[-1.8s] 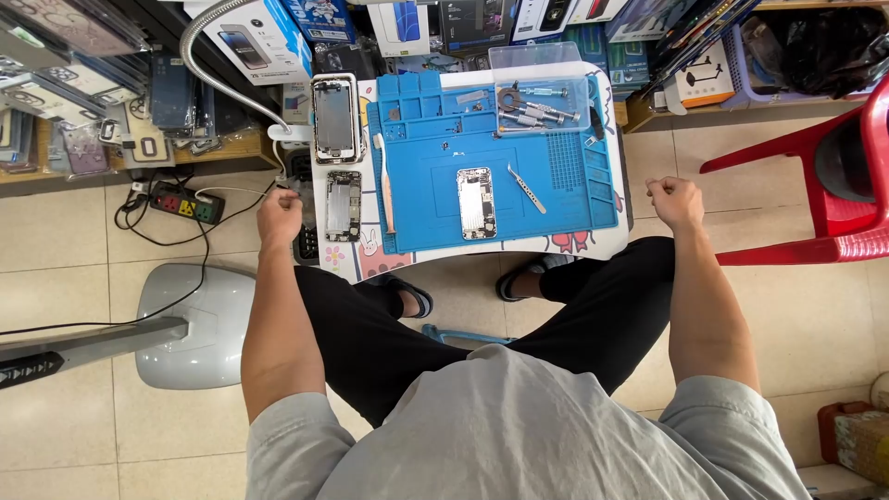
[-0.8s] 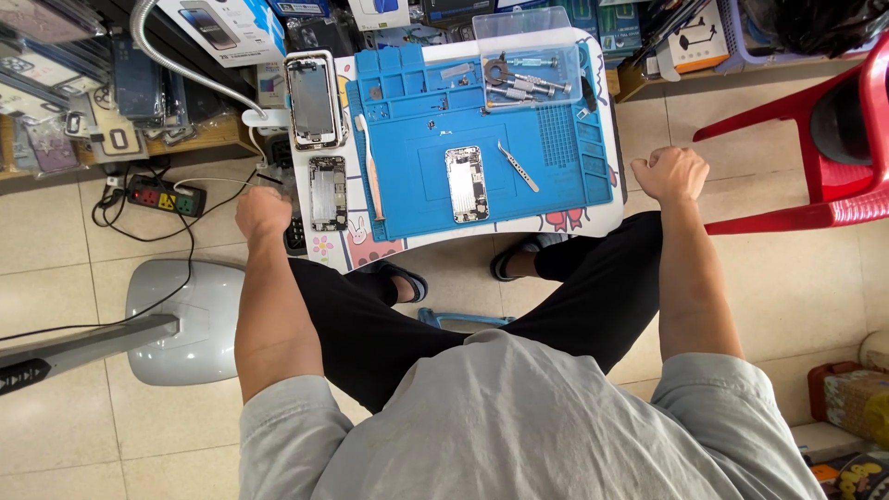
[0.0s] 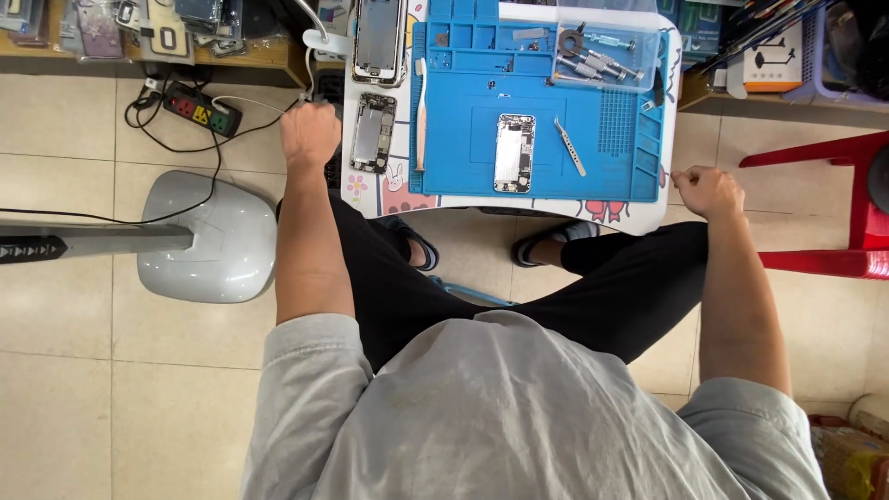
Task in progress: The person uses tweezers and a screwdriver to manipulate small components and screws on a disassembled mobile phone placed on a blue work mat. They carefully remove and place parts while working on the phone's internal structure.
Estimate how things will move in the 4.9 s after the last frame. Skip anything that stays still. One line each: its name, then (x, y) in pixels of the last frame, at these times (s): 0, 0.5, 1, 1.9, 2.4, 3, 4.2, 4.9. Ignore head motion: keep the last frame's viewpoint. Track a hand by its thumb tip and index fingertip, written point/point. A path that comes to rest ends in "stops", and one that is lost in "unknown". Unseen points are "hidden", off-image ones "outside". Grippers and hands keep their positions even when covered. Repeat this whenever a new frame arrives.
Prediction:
curved metal tweezers: (571, 147) (571, 147) (571, 147) (556, 123) (554, 122) (553, 125) (538, 75) (545, 81)
left hand: (321, 116)/(325, 131) (297, 120)/(302, 130) (377, 101)/(364, 108) (484, 149)/(516, 127) (487, 158)/(512, 135) (486, 163)/(507, 130) (485, 127)/(475, 106) (487, 126)/(478, 100)
right hand: (675, 169)/(684, 180) (679, 187)/(689, 196) (593, 136)/(597, 138) (551, 125)/(557, 117) (558, 129)/(562, 124) (553, 128)/(558, 124) (543, 78)/(526, 82) (524, 70)/(522, 66)

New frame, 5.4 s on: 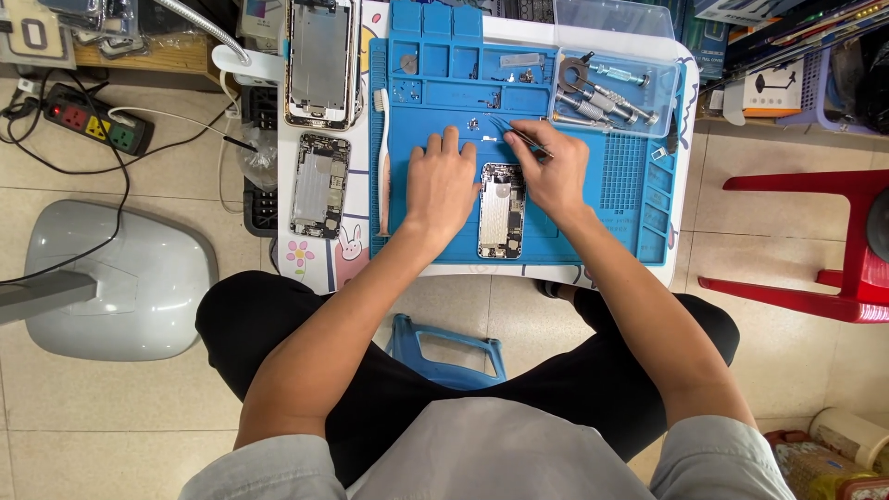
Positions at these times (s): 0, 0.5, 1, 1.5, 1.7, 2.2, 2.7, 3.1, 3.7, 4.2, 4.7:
curved metal tweezers: (528, 140) (525, 140) (524, 140) (535, 212) (527, 220) (516, 220) (514, 220) (515, 220) (538, 192) stops
left hand: (476, 185)/(464, 154) (475, 185)/(465, 153) (475, 186)/(465, 153) (476, 190)/(466, 166) (489, 203)/(480, 173) (491, 206)/(488, 174) stops
right hand: (509, 134)/(512, 125) (509, 128)/(504, 123) (509, 128)/(502, 125) (513, 191)/(515, 193) (514, 195)/(515, 201) (507, 188)/(513, 198) (508, 189)/(513, 202) (507, 188)/(513, 201) (516, 180)/(514, 179) stops

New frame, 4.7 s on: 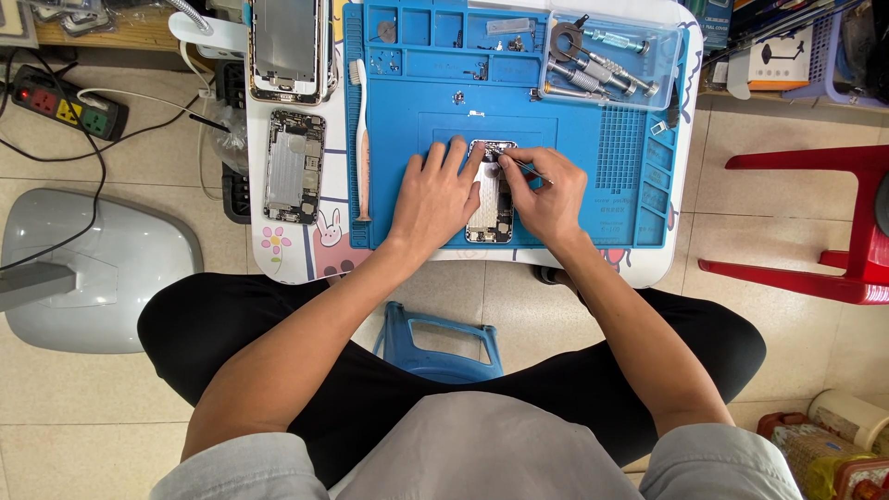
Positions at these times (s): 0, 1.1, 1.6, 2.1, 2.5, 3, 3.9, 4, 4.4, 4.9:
curved metal tweezers: (526, 167) (523, 102) (522, 100) (541, 122) (568, 142) (576, 175) (563, 183) (563, 184) (565, 182) (544, 147)
tiny metal phone part: hidden (483, 93) (481, 95) (485, 123) (505, 147) (511, 136) (511, 143) (511, 143) (511, 141) (495, 148)
left hand: (476, 184)/(481, 149) (478, 183)/(473, 147) (478, 184)/(473, 148) (462, 128)/(468, 110) (488, 141)/(497, 143) (500, 137)/(508, 134) (502, 144)/(508, 137) (502, 143)/(509, 136) (502, 143)/(511, 134) (481, 171)/(476, 145)
right hand: (506, 155)/(503, 154) (501, 96)/(502, 89) (499, 97)/(498, 90) (510, 120)/(508, 117) (527, 146)/(525, 143) (547, 150)/(534, 156) (536, 162)/(523, 169) (536, 162)/(523, 171) (533, 158)/(522, 166) (519, 143)/(516, 139)

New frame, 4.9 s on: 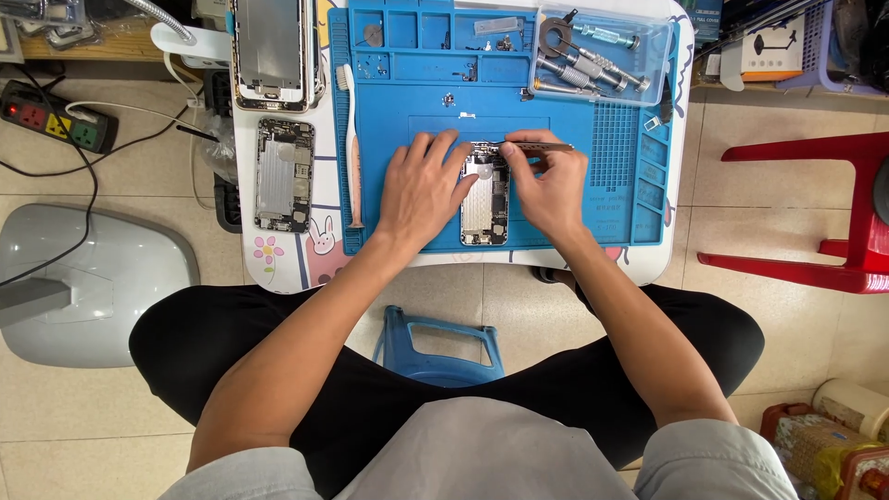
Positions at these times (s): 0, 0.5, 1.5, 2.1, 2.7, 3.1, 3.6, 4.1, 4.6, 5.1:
curved metal tweezers: (536, 147) (518, 149) (508, 155) (508, 154) (542, 134) (540, 190) (534, 193) stops
silver precision screwdriver: (593, 68) (593, 68) (593, 68) (593, 68) (593, 68) (593, 68) (598, 66) (601, 61) (561, 128) (539, 128)
right hand: (510, 144)/(507, 140) (503, 148)/(500, 145) (498, 148)/(497, 146) (499, 148)/(497, 147) (544, 126)/(541, 119) (562, 180)/(551, 168) (627, 78)/(622, 73) (619, 68)/(631, 63) (546, 126)/(547, 126) (516, 135)/(519, 124)

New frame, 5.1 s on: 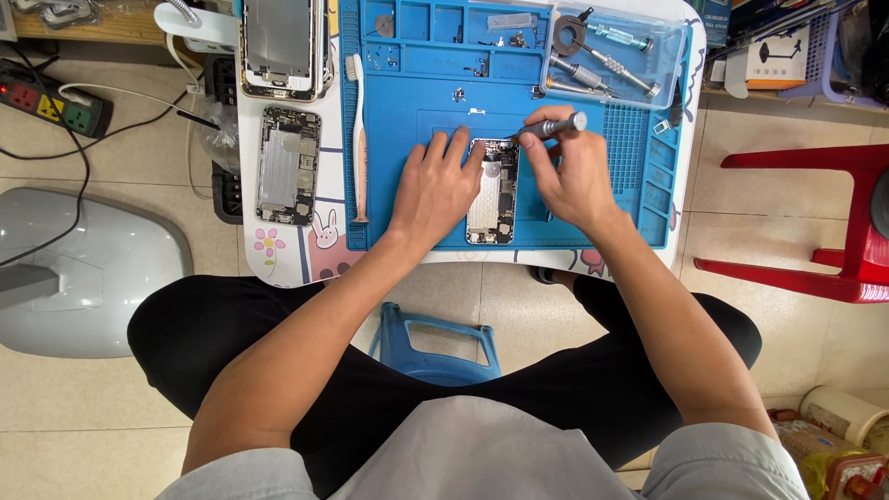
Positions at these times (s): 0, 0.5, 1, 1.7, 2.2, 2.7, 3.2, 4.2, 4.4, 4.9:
silver precision screwdriver: (551, 128) (525, 132) (520, 134) (518, 129) (509, 112) (504, 112) (505, 112) (531, 117) (530, 116) (538, 113)
right hand: (529, 134)/(532, 123) (504, 139)/(506, 128) (502, 143)/(503, 131) (500, 139)/(501, 126) (495, 129)/(493, 103) (492, 125)/(494, 79) (494, 128)/(495, 81) (506, 132)/(535, 94) (506, 132)/(535, 95) (514, 126)/(542, 91)

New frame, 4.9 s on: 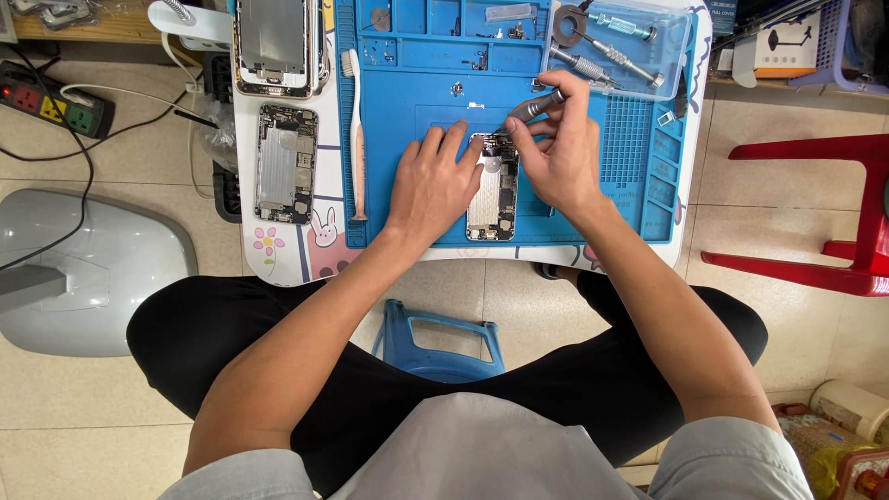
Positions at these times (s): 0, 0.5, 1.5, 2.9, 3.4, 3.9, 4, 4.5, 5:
silver precision screwdriver: (536, 107) (542, 103) (547, 96) (521, 98) (542, 90) (624, 58) (638, 58) (601, 59) (605, 59)
right hand: (513, 120)/(541, 83) (517, 113)/(547, 76) (522, 103)/(559, 71) (501, 102)/(535, 82) (518, 92)/(555, 71) (593, 45)/(636, 49) (607, 39)/(642, 50) (595, 57)/(598, 42) (574, 162)/(591, 169)

